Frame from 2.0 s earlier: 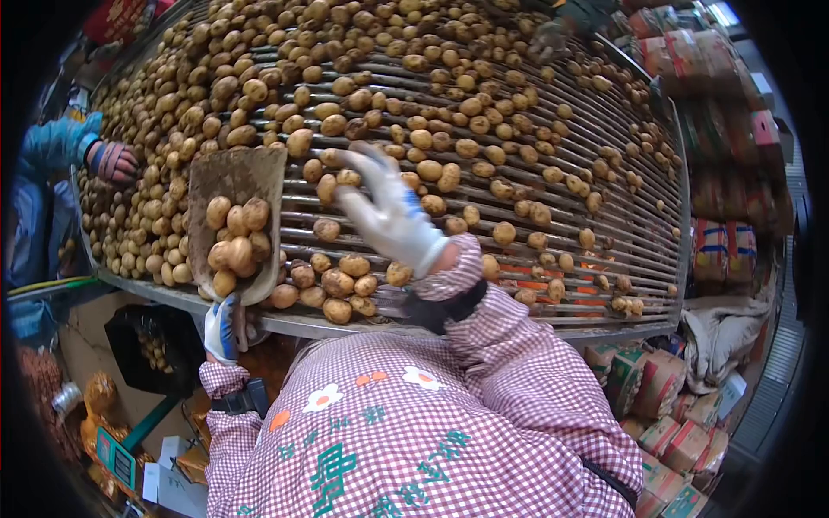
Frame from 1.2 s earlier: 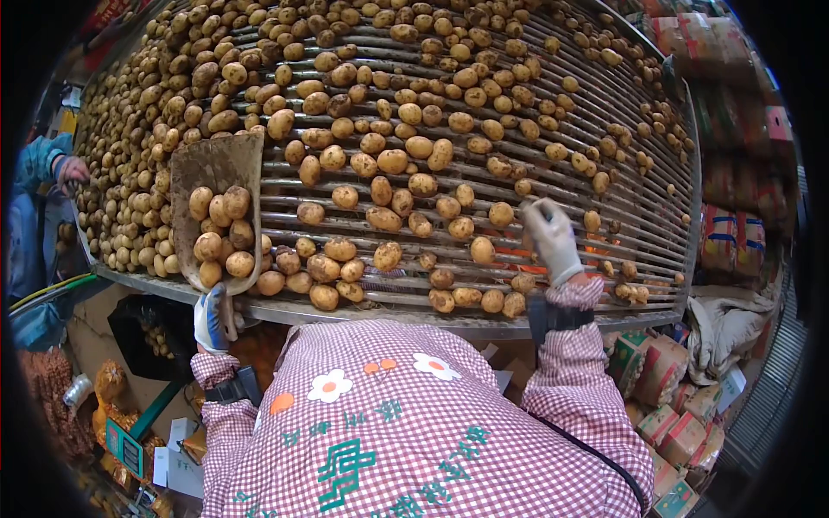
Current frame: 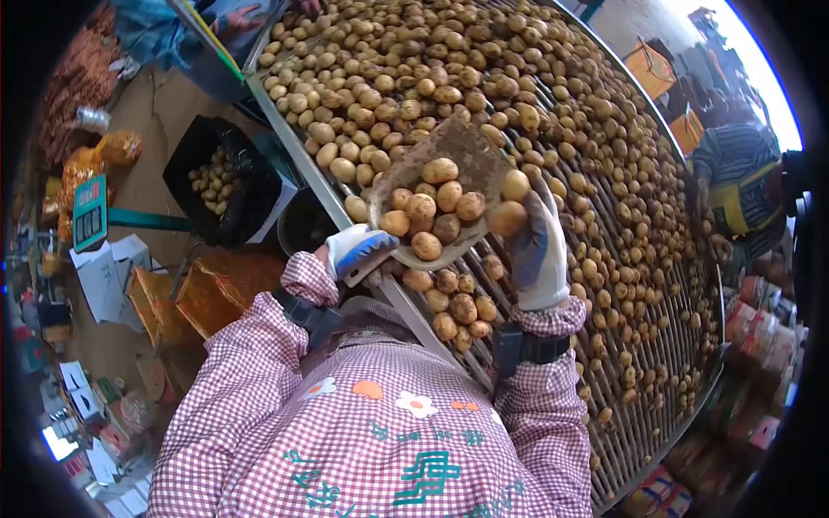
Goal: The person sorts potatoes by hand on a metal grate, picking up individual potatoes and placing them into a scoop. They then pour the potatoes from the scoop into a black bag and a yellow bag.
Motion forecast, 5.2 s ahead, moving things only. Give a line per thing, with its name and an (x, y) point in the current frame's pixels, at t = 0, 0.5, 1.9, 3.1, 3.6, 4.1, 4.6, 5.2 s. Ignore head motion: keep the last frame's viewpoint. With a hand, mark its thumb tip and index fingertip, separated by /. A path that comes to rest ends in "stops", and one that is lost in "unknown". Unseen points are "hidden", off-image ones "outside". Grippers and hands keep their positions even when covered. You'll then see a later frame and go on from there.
dirty beige plastic scoop: (440, 192) (403, 168) (171, 210) (267, 215) (348, 240) (524, 277) (547, 291) (538, 292)
scoopful of potatoes: (430, 207) (384, 188) hidden hidden hidden hidden hidden hidden
round yellow potato: (516, 185) (430, 151) hidden hidden hidden hidden hidden hidden
oval brown potato: (506, 219) (428, 178) hidden hidden hidden hidden hidden hidden
left hand: (392, 242)/(395, 252) (358, 228)/(367, 244) (184, 248)/(167, 249) (249, 277)/(262, 286) (303, 305)/(314, 302) (457, 317)/(454, 310) (412, 163)/(418, 132) (393, 93)/(404, 81)
right hand: (541, 194)/(532, 172) (516, 225)/(522, 210) (467, 247)/(481, 234) unknown

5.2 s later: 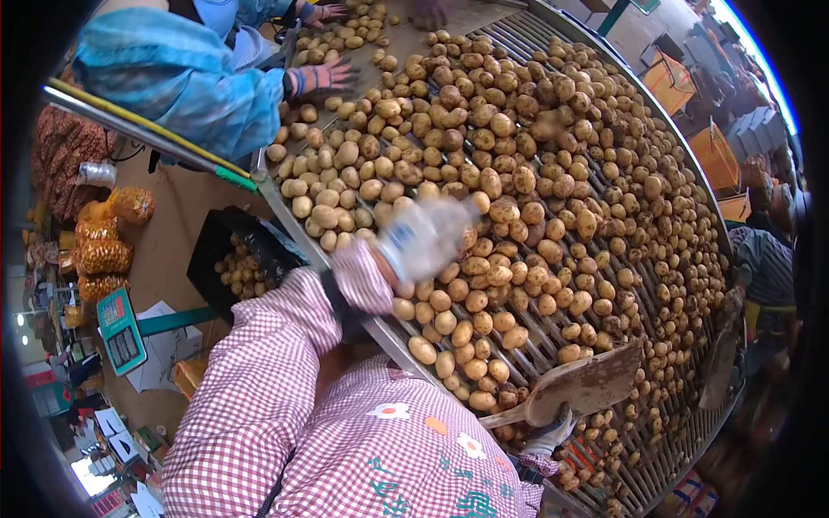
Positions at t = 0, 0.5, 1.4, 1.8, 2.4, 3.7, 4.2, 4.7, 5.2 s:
dirty beige plastic scoop: (583, 385) (581, 391) (573, 399) (574, 395) (586, 382) (583, 377) (572, 385) (609, 417) outside
oblong muddy potato: hidden hidden hidden (503, 128) (376, 263) hidden hidden hidden hidden
left hand: (450, 238)/(462, 221) (479, 212)/(526, 204) (528, 207)/(553, 197) (484, 141)/(497, 119) (355, 261)/(377, 228) (342, 490)/(343, 490) (349, 456)/(348, 448) (558, 447)/(563, 432) (519, 425)/(537, 409)
right hand: (564, 407)/(569, 400) (567, 411)/(569, 402) (557, 413)/(563, 408) (561, 406)/(569, 402) (557, 405)/(570, 399) (550, 412)/(557, 394) (573, 418)/(571, 407) (587, 475)/(603, 440) outside

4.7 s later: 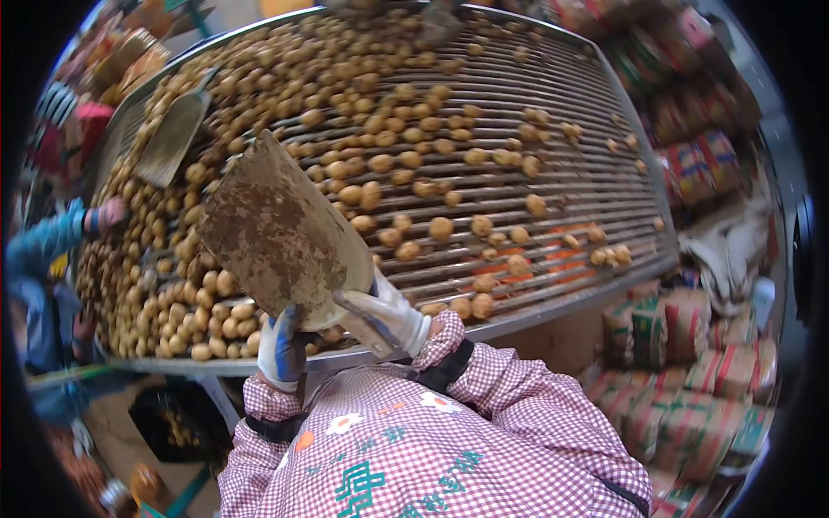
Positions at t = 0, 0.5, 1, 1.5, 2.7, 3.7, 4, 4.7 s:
dirty beige plastic scoop: (285, 236) (659, 249) (662, 245) (610, 214) (201, 154) (173, 155) (524, 177) (586, 262)
left hand: (289, 311)/(301, 293) (280, 329)/(274, 303) (279, 338)/(272, 313) (281, 340)/(271, 313) (179, 283)/(172, 255) (143, 306)/(133, 286) (195, 343)/(186, 319) (230, 349)/(223, 328)
right hand: (340, 299)/(341, 250) (647, 275)/(649, 285) (646, 273)/(646, 284) (604, 250)/(601, 254) (197, 198)/(223, 166) (198, 188)/(192, 146) (513, 235)/(560, 209) (634, 299)/(632, 290)

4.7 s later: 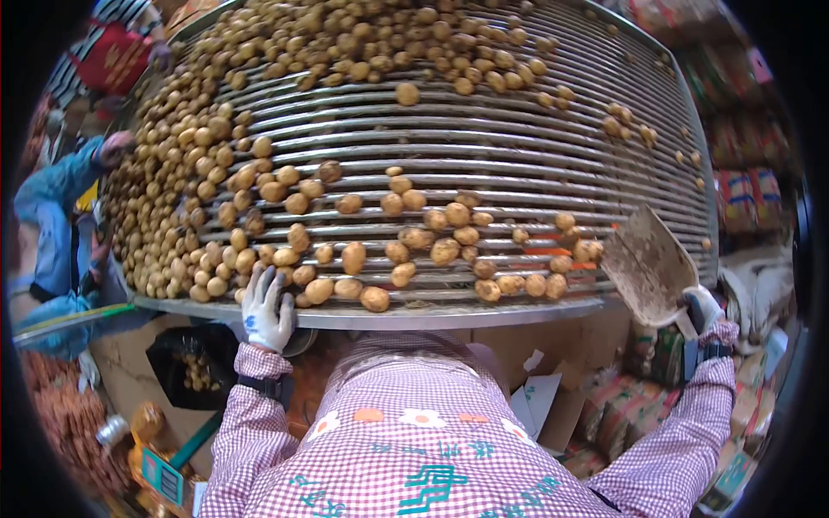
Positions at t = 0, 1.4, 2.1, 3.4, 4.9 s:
dirty beige plastic scoop: (648, 265) (478, 153) (520, 214) (506, 223) (583, 75)
left hand: (286, 298)/(280, 274) (194, 247)/(189, 242) (167, 221)/(169, 215) (427, 459)/(424, 458) (372, 290)/(352, 265)
right hand: (682, 311)/(682, 302) (536, 181)/(526, 183) (541, 264)/(529, 262) (540, 263)/(519, 268) (591, 109)/(589, 105)

